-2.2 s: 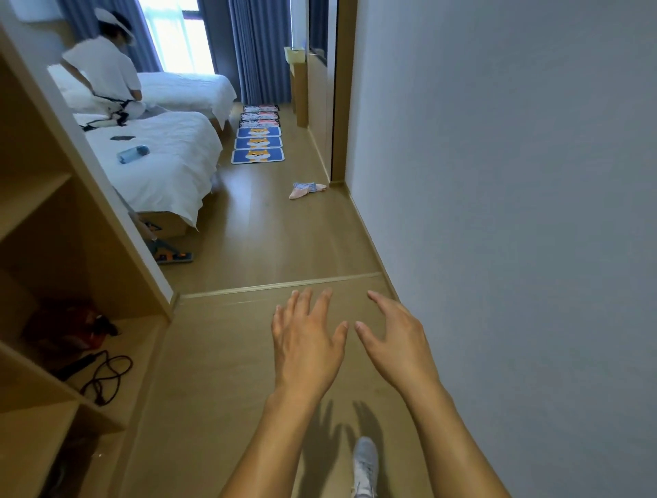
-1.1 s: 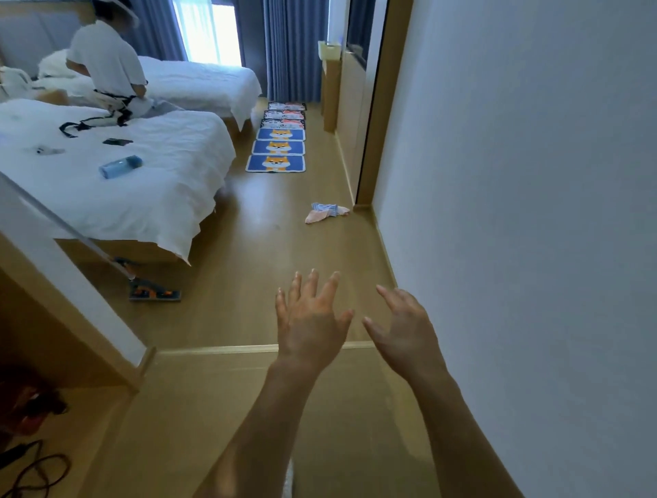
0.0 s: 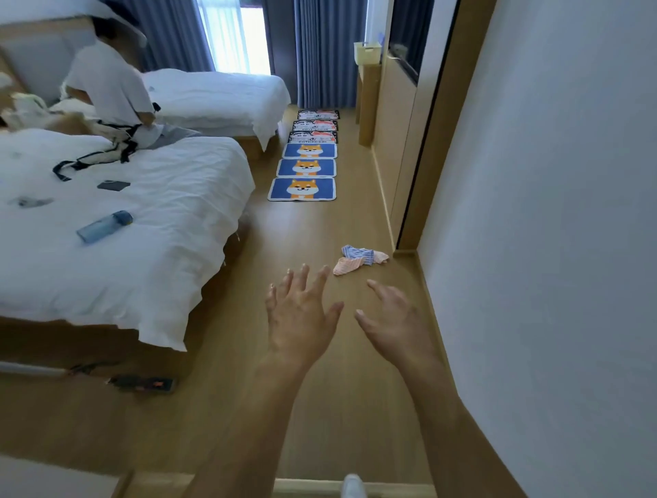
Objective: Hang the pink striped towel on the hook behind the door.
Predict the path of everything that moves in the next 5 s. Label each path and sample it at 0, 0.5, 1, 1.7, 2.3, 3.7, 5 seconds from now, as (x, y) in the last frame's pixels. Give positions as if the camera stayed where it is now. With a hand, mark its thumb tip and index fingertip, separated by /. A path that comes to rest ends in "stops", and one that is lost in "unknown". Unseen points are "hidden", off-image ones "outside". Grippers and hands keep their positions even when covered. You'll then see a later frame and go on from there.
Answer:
pink striped towel: (346, 266) (346, 266) (346, 266) (346, 266) (346, 266) (350, 264) (376, 118)
left hand: (341, 296)/(325, 260) (370, 224)/(360, 202) (362, 160)/(361, 147) (345, 145)/(344, 138) (349, 182)/(348, 179) (345, 261)/(344, 264) (363, 93)/(365, 96)
right hand: (357, 308)/(370, 276) (383, 234)/(393, 215) (380, 166)/(385, 157) (365, 156)/(365, 151) (369, 190)/(367, 189) (348, 265)/(346, 264) (384, 96)/(383, 100)

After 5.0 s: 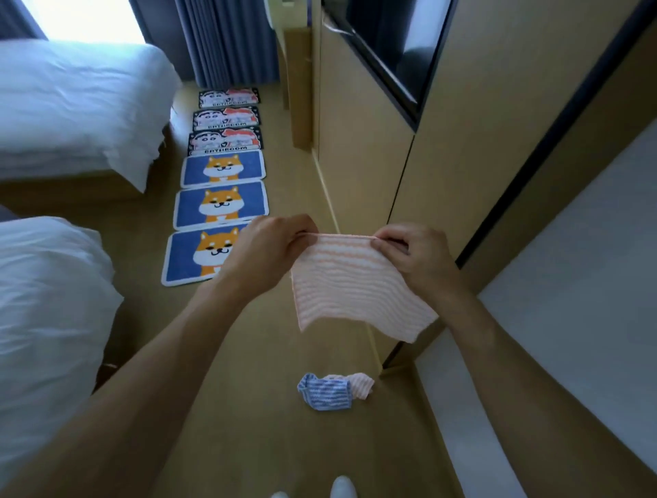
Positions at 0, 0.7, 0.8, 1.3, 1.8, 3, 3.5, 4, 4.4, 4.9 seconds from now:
pink striped towel: (354, 284) (456, 350) (471, 391) outside hidden hidden hidden hidden hidden hidden
left hand: (309, 232)/(313, 234) (482, 262)/(466, 268) (526, 302)/(491, 304) unknown
right hand: (375, 240)/(372, 246) (491, 269)/(494, 284) (540, 315)/(539, 332) unknown

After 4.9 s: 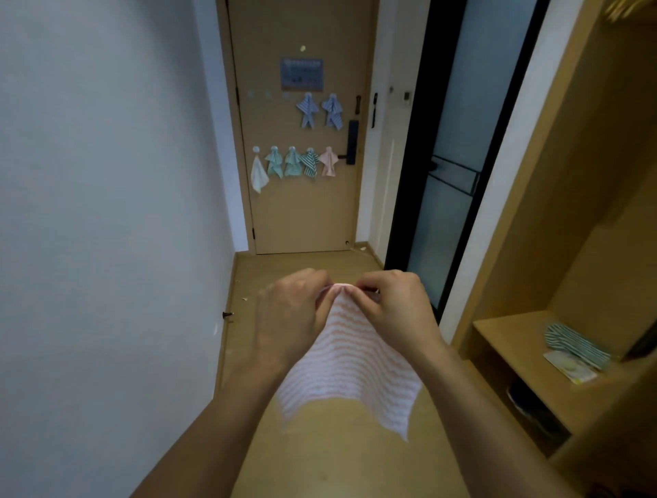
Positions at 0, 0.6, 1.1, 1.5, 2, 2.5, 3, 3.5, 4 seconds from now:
pink striped towel: (347, 358) (338, 256) (343, 218) (332, 197) (313, 173) (308, 157) (306, 146) (295, 130) (289, 127)
left hand: (339, 282)/(328, 293) (335, 204)/(328, 212) (340, 174)/(336, 179) (329, 159)/(326, 163) (309, 143)/(306, 146) (304, 129)/(302, 133) (303, 121)/(302, 124) (291, 108)/(290, 112) (285, 106)/(284, 109)
right hand: (346, 282)/(349, 294) (342, 206)/(340, 212) (344, 176)/(343, 181) (332, 160)/(333, 165) (315, 145)/(317, 149) (309, 132)/(308, 134) (305, 123)/(305, 126) (295, 110)/(295, 112) (290, 107)/(291, 109)

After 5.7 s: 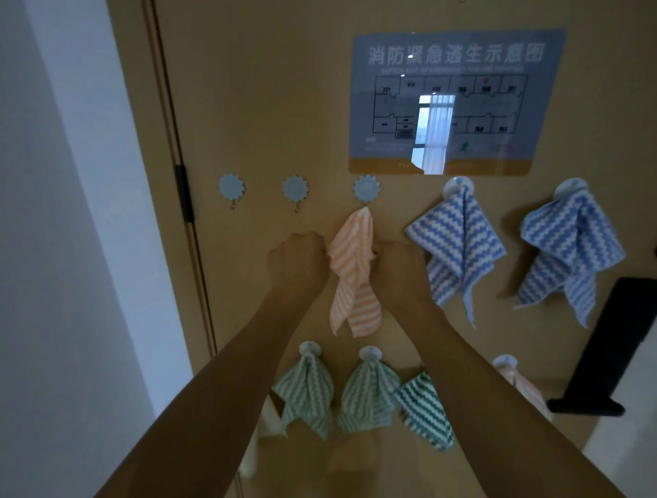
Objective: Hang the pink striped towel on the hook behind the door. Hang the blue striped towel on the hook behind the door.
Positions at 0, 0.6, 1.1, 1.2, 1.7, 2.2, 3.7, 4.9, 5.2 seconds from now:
pink striped towel: (354, 269) (368, 262) (368, 262) (368, 262) (368, 262) hidden hidden hidden hidden
left hand: (321, 250)/(317, 253) (285, 309)/(271, 287) (239, 365)/(211, 340) (234, 389)/(199, 360) outside unknown
right hand: (379, 255)/(377, 257) (313, 314)/(317, 291) (267, 358)/(270, 329) (256, 382)/(258, 348) outside unknown

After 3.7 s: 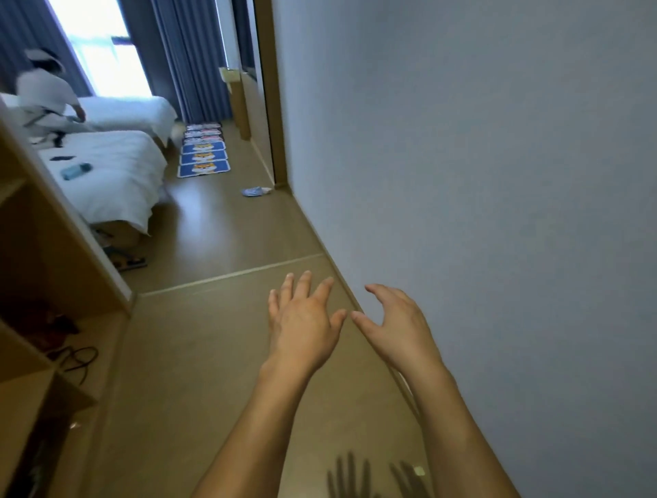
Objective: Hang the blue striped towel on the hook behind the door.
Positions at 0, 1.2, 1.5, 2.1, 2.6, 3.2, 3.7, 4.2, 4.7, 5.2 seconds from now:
left hand: (344, 304)/(329, 270) (245, 182)/(237, 169) (234, 176)/(226, 165) (240, 141)/(231, 133) (235, 131)/(229, 125) (221, 117)/(217, 113) (218, 103)/(213, 99) (224, 106)/(221, 104) (221, 102)/(220, 100) (224, 109)/(222, 108)
right hand: (353, 309)/(368, 279) (248, 182)/(258, 171) (239, 176)/(247, 166) (245, 139)/(248, 134) (238, 130)/(241, 125) (223, 116)/(228, 112) (222, 104)/(224, 102) (228, 107)/(230, 106) (225, 101)/(229, 101) (230, 110)/(234, 112)

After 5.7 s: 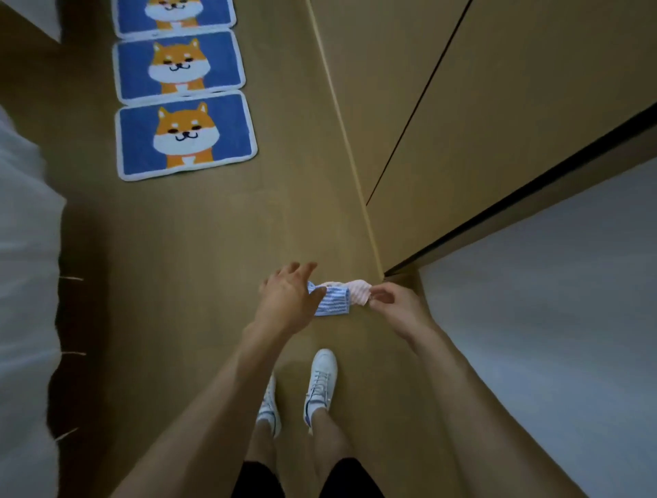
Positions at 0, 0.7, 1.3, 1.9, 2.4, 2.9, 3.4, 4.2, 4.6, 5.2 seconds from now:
blue striped towel: (331, 300) (325, 298) (330, 298) (338, 270) (311, 252) (428, 221) outside hidden hidden hidden
left hand: (324, 285)/(314, 261) (317, 307)/(314, 297) (331, 306)/(325, 290) (327, 258)/(330, 257) (358, 208)/(346, 206) (475, 106)/(446, 100) unknown
right hand: (372, 302)/(368, 292) (345, 307)/(342, 301) (338, 297)/(332, 288) (343, 270)/(335, 259) (353, 207)/(364, 215) (524, 148)/(511, 179) unknown

